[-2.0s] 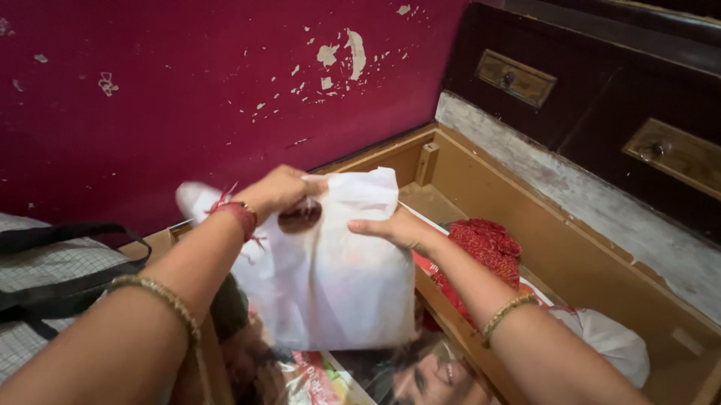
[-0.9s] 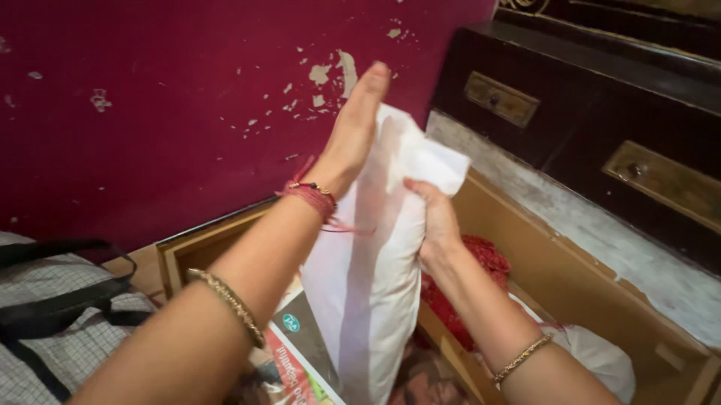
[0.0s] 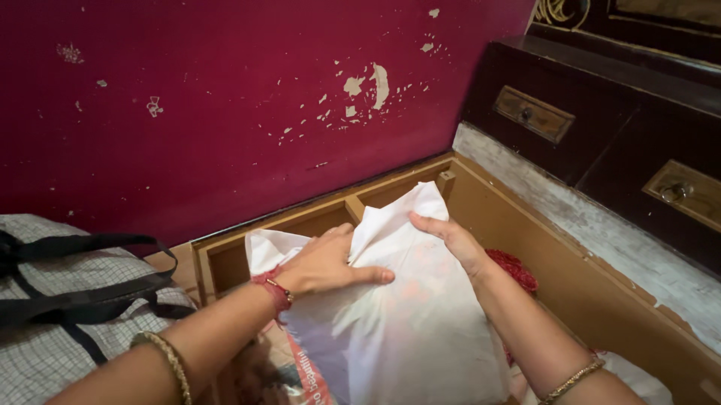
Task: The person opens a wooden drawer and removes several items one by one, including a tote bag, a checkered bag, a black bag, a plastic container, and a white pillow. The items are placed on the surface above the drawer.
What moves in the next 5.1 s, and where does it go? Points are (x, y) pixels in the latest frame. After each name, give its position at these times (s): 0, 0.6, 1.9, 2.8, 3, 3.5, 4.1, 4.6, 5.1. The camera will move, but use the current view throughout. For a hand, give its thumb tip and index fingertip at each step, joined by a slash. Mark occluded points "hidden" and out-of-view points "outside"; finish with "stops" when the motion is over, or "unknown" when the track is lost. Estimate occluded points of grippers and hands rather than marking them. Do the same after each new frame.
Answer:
large white cloth tote bag: (400, 309) (387, 287) (139, 122) outside outside outside outside hidden hidden
left hand: (393, 279)/(370, 241) (362, 217)/(353, 238) outside outside outside outside outside (202, 219)/(182, 203) (392, 255)/(383, 237)
right hand: (411, 214)/(394, 219) (432, 163)/(460, 125) (219, 154)/(205, 80) outside/(29, 214) (21, 256)/(77, 233) outside (36, 241)/(74, 235) (244, 251)/(259, 238) (439, 279)/(436, 263)

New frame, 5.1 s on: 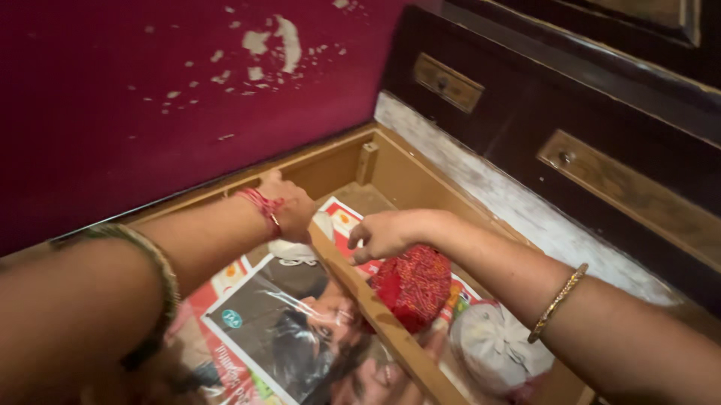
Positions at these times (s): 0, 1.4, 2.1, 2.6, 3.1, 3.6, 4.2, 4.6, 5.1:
knotted white bag with red logo: (498, 347) (498, 347) (514, 363) (475, 336) (352, 237) (288, 256) (285, 238) (257, 249) (320, 245)
left hand: (305, 243)/(296, 225) (473, 333)/(465, 331) (450, 322)/(439, 319) (425, 312)/(416, 304) (362, 262)/(365, 211) (317, 213)/(283, 180) (262, 161)/(265, 159) (228, 187)/(241, 187) (305, 126)/(282, 92)
right hand: (353, 262)/(353, 246) (538, 367)/(528, 338) (522, 378)/(524, 370) (505, 313)/(509, 310) (384, 196)/(384, 202) (311, 158)/(304, 169) (323, 137)/(340, 92) (356, 233)/(370, 234) (327, 190)/(313, 187)

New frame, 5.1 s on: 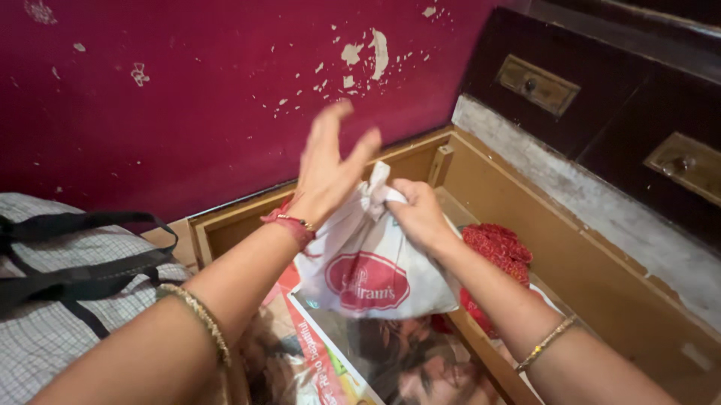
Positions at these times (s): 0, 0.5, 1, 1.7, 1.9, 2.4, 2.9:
knotted white bag with red logo: (372, 256) (379, 269) (367, 259) (273, 238) (236, 228) (3, 301) (11, 367)
left hand: (371, 148)/(352, 116) (313, 193)/(322, 218) (365, 230)/(369, 219) (257, 181)/(261, 172) (213, 166)/(213, 157) outside outside
right hand: (384, 206)/(371, 203) (390, 207)/(385, 211) (371, 194)/(370, 197) (296, 211)/(325, 168) (269, 224)/(296, 173) (82, 309)/(87, 241) (102, 346)/(99, 277)

